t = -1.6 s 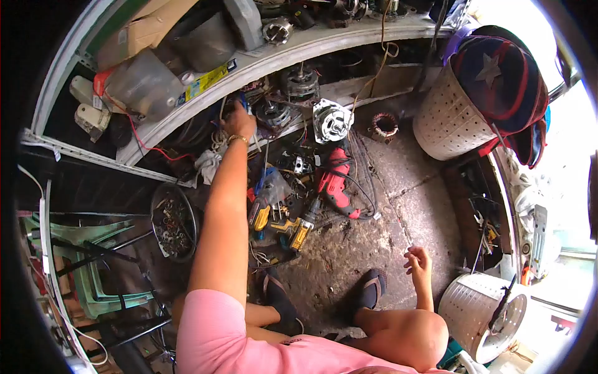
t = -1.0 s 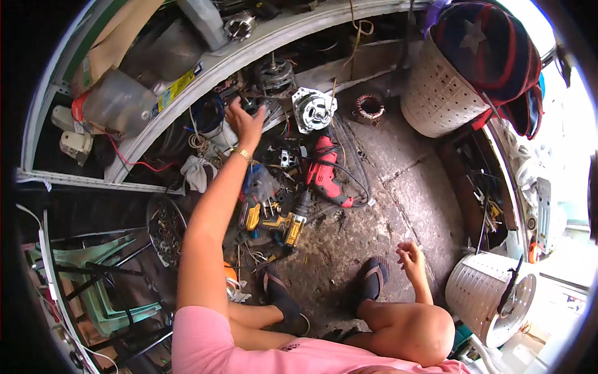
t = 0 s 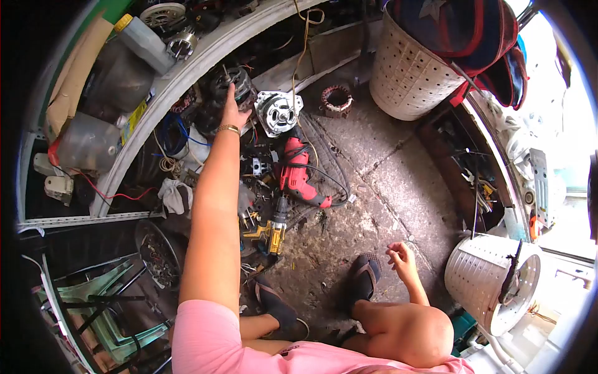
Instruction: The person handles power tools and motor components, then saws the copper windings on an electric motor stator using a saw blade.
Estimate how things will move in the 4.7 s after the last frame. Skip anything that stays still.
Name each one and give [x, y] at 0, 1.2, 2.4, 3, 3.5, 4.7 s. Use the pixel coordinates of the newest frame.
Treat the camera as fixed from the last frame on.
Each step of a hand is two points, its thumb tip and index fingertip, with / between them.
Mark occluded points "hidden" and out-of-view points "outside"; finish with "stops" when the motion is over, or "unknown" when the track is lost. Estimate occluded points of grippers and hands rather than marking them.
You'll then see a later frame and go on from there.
silver electric motor: [278, 112] [258, 156] [392, 140] [400, 144] stops
red corded drill: [296, 171] [296, 171] [298, 168] [313, 189] [365, 218] [427, 220]
left hand: [230, 82]/[240, 88] [264, 165]/[236, 165] [307, 176]/[279, 166] [327, 203]/[291, 185] [374, 236]/[346, 204] [285, 234]/[271, 209]
right hand: [390, 251]/[389, 247] [385, 251]/[384, 247] [406, 142]/[415, 140] [331, 241]/[343, 198] [359, 259]/[382, 220] [415, 248]/[439, 221]

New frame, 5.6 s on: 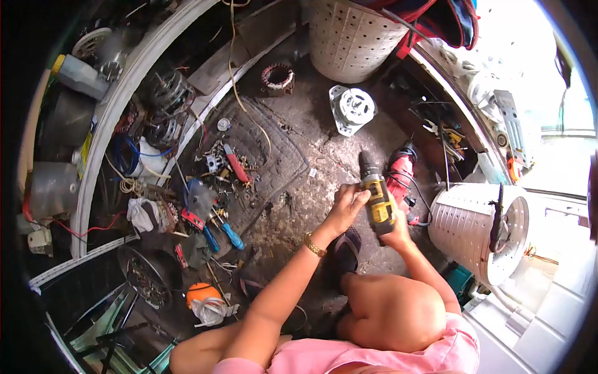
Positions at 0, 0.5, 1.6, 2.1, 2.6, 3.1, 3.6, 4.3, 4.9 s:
yellow cordless drill: [377, 199] [404, 174] [386, 163] stops
white cloth rag: [145, 214] [145, 214] [145, 214] [145, 214] [140, 212] [108, 233] [134, 277] stops
coil of blue wire: [124, 153] [124, 153] [124, 153] [124, 153] [124, 153] [124, 153] [124, 153] [124, 153] [117, 167]
left hand: [365, 194]/[363, 187] [288, 188]/[282, 176] [290, 202]/[286, 184] [202, 214]/[191, 211] [156, 221]/[135, 221] [90, 256]/[84, 251] [129, 305]/[115, 304] [140, 189]/[124, 179] [120, 172]/[115, 175]
right hand: [371, 222]/[386, 186] [410, 186]/[410, 161] [385, 189]/[377, 165] [351, 231]/[343, 210] [353, 229]/[345, 211] [355, 225]/[350, 207] [354, 227]/[347, 209] [352, 222]/[354, 196] [361, 221]/[359, 202]

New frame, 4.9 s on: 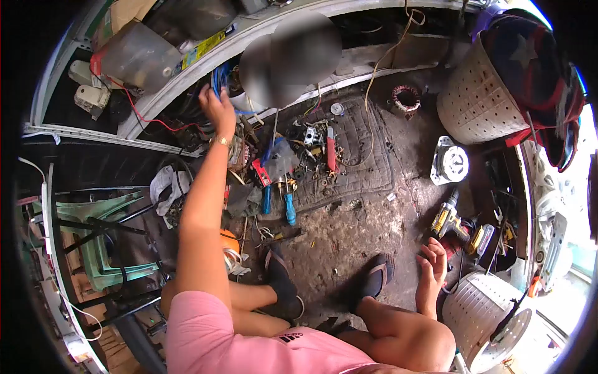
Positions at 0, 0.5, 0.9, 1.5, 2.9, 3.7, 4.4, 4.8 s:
coil of blue wire: [221, 82] [385, 210] [415, 208] [421, 207] [418, 183] stops
small rusty stator with copper windings: hidden hidden hidden hidden [318, 216] [348, 231] stops
black-handled hacksaw: [507, 318] [507, 318] [507, 318] [507, 318] [507, 318] [507, 318] [527, 347] hidden
left hand: [226, 89]/[218, 87] [364, 237]/[371, 228] [251, 91]/[250, 80] [241, 83]/[245, 77] [309, 204]/[314, 209] [350, 242]/[338, 222] [329, 253]/[323, 229] [319, 256]/[314, 230]
right hand: [424, 261]/[431, 245] [411, 231]/[400, 212] [431, 213]/[429, 204] [432, 210]/[435, 202] [395, 162]/[397, 145] [420, 280]/[428, 272] [522, 356]/[533, 345] outside

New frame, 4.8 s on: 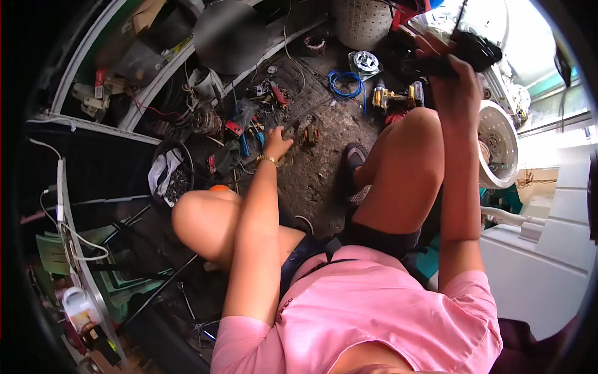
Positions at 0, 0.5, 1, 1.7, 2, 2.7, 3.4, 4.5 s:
small rusty stator with copper windings: [310, 136] [310, 136] [312, 133] [316, 136] [319, 136] stops
black-handled hacksaw: [462, 47] [409, 110] [341, 137] [335, 145] [341, 146] [342, 145] [340, 145] [327, 133]
left hand: [292, 141]/[281, 127] [301, 133]/[296, 115] [318, 142]/[309, 123] [322, 143]/[309, 128] [327, 145]/[316, 126] stops
right hand: [440, 62]/[434, 46] [388, 136]/[397, 135] [348, 166]/[358, 167] [347, 169]/[358, 168] [351, 172]/[360, 173] [355, 165]/[361, 170] [359, 163]/[364, 165] [342, 147]/[345, 150]

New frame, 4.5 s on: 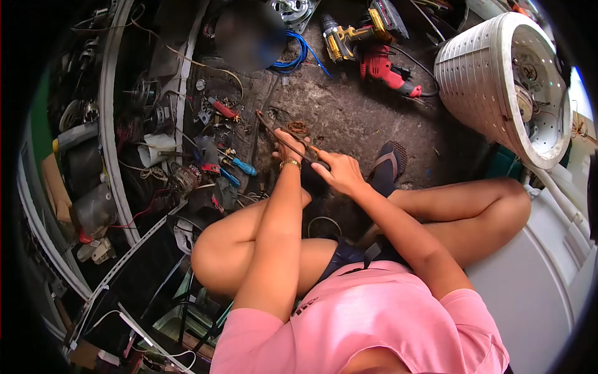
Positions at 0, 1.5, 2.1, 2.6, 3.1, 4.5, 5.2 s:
small rusty stator with copper windings: [296, 131] [290, 130] [291, 129] [293, 130] [291, 130] [281, 134] [288, 126]
round stator ring with white-tied windings: [210, 34] [210, 34] [210, 34] [210, 34] [210, 29] [297, 117] [299, 115]
black-handled hacksaw: [292, 141] [305, 147] [367, 123] [369, 112] stops
left hand: [306, 140]/[282, 131] [305, 136]/[274, 130] [305, 135]/[277, 126] [306, 135]/[281, 125] [305, 135]/[279, 123] [297, 139]/[267, 130] [303, 135]/[269, 118]
right hand: [312, 168]/[321, 160] [332, 166]/[339, 159] [402, 154]/[407, 141] [391, 121]/[394, 118] [223, 40]/[213, 24] [325, 151]/[307, 135] [359, 167]/[351, 150]

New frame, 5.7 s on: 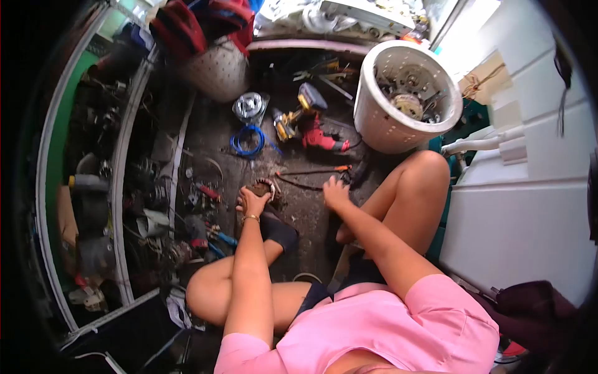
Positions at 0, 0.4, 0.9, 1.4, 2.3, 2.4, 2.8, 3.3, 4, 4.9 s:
black-handled hacksaw: [315, 178] [314, 179] [315, 183] [314, 165] [278, 193] [275, 195] [272, 194] [262, 190] stops
right hand: [326, 194]/[327, 185] [333, 184]/[336, 181] [339, 180]/[341, 180] [345, 168]/[341, 157] [299, 211]/[306, 201] [299, 210]/[307, 204] [293, 206]/[303, 203] [279, 194]/[286, 190] [290, 208]/[296, 201] [282, 205]/[291, 199]

